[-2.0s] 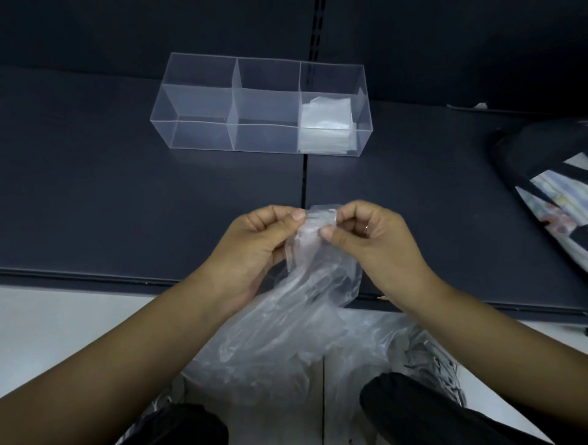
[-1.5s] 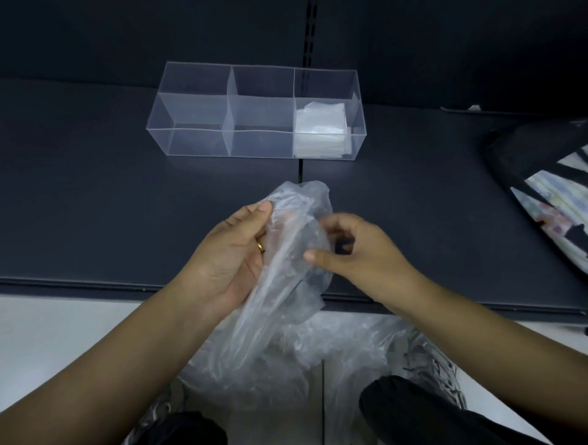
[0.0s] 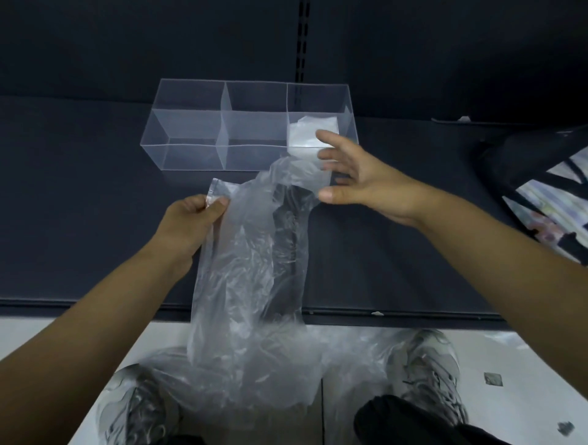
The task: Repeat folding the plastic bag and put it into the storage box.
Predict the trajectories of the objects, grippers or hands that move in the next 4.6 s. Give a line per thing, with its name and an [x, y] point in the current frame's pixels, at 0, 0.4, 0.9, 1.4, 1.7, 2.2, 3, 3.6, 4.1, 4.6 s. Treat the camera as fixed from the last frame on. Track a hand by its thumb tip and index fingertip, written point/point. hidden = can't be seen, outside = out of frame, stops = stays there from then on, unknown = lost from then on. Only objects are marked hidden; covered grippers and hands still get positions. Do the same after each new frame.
clear plastic bag: [253, 257] [240, 253] [269, 226] [253, 237] [251, 235] [262, 239] [277, 254] [289, 252] [287, 253] [255, 257]
left hand: [227, 197]/[234, 207] [209, 194]/[212, 203] [206, 180]/[207, 186] [204, 263]/[233, 269] [198, 255]/[204, 258] [216, 288]/[221, 290] [227, 259]/[228, 244] [236, 289]/[216, 248] [250, 325]/[252, 316] [173, 298]/[186, 302]
right hand: [316, 199]/[312, 139] [342, 207]/[344, 211] [401, 160]/[405, 148] [286, 313]/[293, 289] [376, 246]/[376, 243] [393, 269]/[400, 234] [321, 255]/[314, 226] [410, 245]/[428, 217] [282, 331]/[280, 293] [417, 285]/[408, 292]

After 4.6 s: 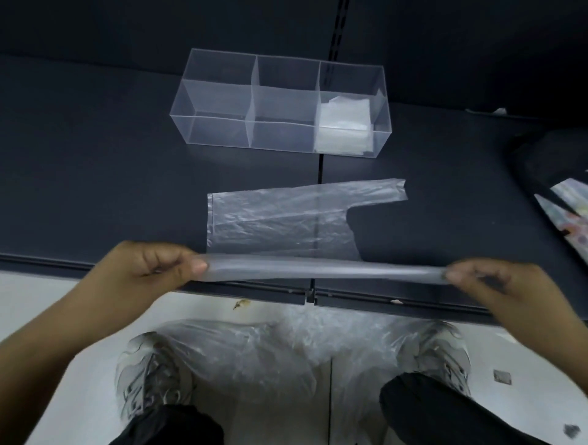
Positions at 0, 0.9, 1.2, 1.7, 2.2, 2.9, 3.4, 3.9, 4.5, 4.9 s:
clear plastic bag: [285, 234] [289, 216] [281, 214] [289, 219] [294, 217] [296, 222] [291, 223] [295, 220] [305, 221] [314, 239]
left hand: [203, 267]/[215, 273] [264, 222]/[261, 196] [279, 242]/[266, 199] [257, 251]/[229, 196] [310, 271]/[294, 212] [255, 244]/[266, 235] [225, 227]/[240, 211] [295, 274]/[283, 236] [296, 275]/[285, 237] [292, 251]/[296, 237]
right hand: [447, 274]/[437, 281] [393, 182]/[397, 186] [276, 217]/[268, 188] [388, 191]/[401, 161] [339, 235]/[343, 236] [349, 223]/[344, 225] [347, 218]/[351, 211] [290, 253]/[286, 214] [393, 203]/[397, 198] [407, 255]/[409, 246]

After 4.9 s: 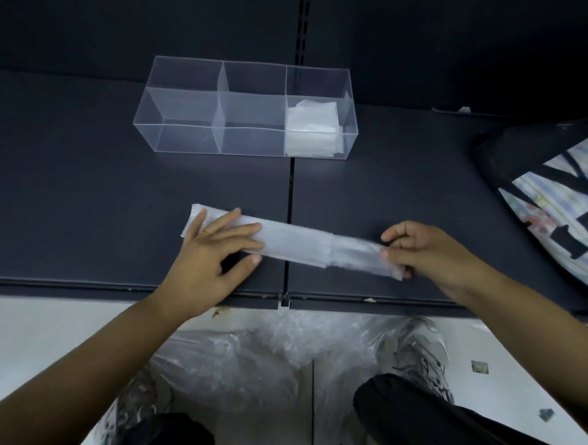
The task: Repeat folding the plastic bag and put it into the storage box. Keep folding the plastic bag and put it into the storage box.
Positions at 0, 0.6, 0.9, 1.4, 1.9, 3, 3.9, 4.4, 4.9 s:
clear plastic bag: [285, 242] [297, 245] [263, 240] [250, 235] [255, 230] [257, 231] [267, 244] [249, 101] [259, 140]
left hand: [261, 256]/[267, 241] [298, 226]/[322, 227] [241, 217]/[257, 218] [289, 273]/[277, 235] [272, 247]/[271, 256] [264, 247]/[236, 203] [276, 244]/[266, 192] [220, 237]/[215, 240] [227, 261]/[219, 233]
right hand: [378, 253]/[380, 244] [342, 224]/[309, 221] [296, 258]/[295, 253] [296, 255]/[297, 246] [293, 250]/[283, 202] [265, 238]/[274, 221] [276, 234]/[266, 220] [263, 97]/[272, 95] [257, 114]/[272, 97]

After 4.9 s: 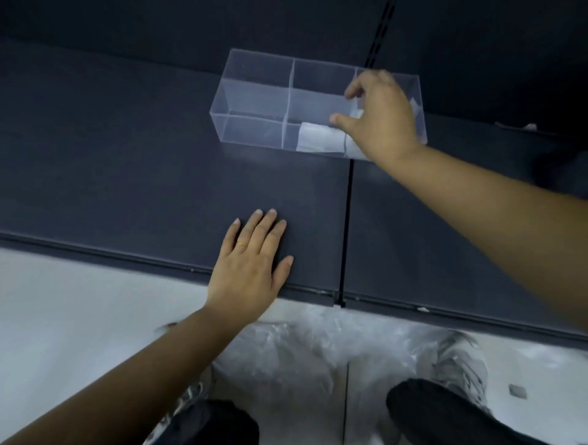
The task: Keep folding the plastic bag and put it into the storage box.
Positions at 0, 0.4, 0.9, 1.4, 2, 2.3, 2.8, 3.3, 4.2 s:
clear plastic bag: [274, 362] [274, 362] [310, 344] [345, 287] [393, 269] [388, 324] [321, 265] [319, 256] [377, 217]
left hand: [287, 255]/[277, 227] [290, 262]/[278, 221] [315, 311]/[320, 275] [346, 242]/[338, 225] [325, 226]/[303, 250] [391, 224]/[371, 196] [284, 184]/[271, 215] [270, 173]/[271, 204] [305, 236]/[310, 243]
right hand: [332, 114]/[348, 98] [293, 386]/[298, 334] [319, 314]/[328, 318] [355, 273]/[364, 229] [476, 218]/[468, 235] [434, 206]/[422, 221] [467, 196]/[463, 210] [453, 199]/[456, 218] [441, 273]/[416, 276]

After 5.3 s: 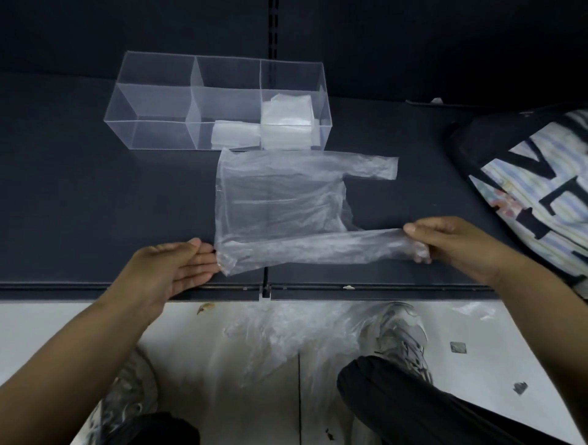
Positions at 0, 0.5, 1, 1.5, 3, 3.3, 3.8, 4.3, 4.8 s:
clear plastic bag: [285, 211] [287, 210] [290, 211] [282, 200] [278, 213] [279, 213] [277, 218] [289, 216] [294, 223]
left hand: [202, 241]/[211, 250] [232, 249]/[230, 253] [227, 234]/[229, 253] [227, 226]/[231, 228] [211, 248]/[213, 249] [214, 248]/[214, 251] [213, 259]/[215, 260] [213, 256]/[213, 261] [265, 244]/[261, 215]
right hand: [405, 230]/[410, 252] [420, 232]/[417, 249] [422, 235]/[421, 251] [421, 216]/[417, 229] [415, 267]/[419, 264] [394, 237]/[416, 240] [410, 237]/[393, 224] [423, 245]/[428, 246] [289, 235]/[280, 205]

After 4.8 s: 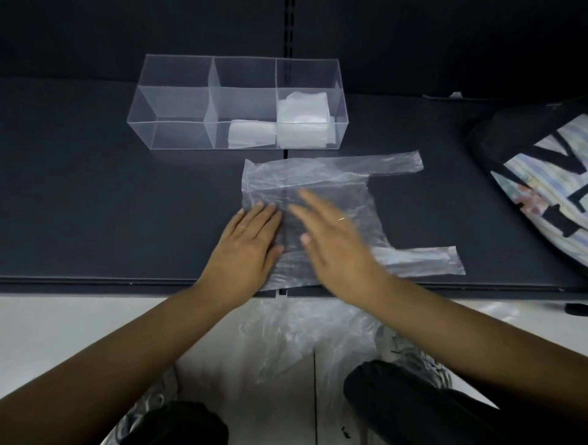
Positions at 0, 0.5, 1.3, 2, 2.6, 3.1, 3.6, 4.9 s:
clear plastic bag: [311, 220] [308, 223] [309, 218] [267, 227] [267, 229] [268, 225] [269, 230] [271, 243]
left hand: [282, 242]/[277, 213] [204, 227]/[189, 201] [279, 254]/[261, 198] [213, 274]/[224, 266] [190, 215]/[188, 230] [253, 245]/[239, 209] [249, 253]/[214, 209] [247, 300]/[236, 259]
right hand: [306, 233]/[297, 203] [376, 221]/[403, 190] [369, 197]/[390, 165] [375, 257]/[376, 263] [364, 188]/[366, 194] [370, 177]/[375, 174] [302, 221]/[309, 183] [278, 286]/[277, 263]

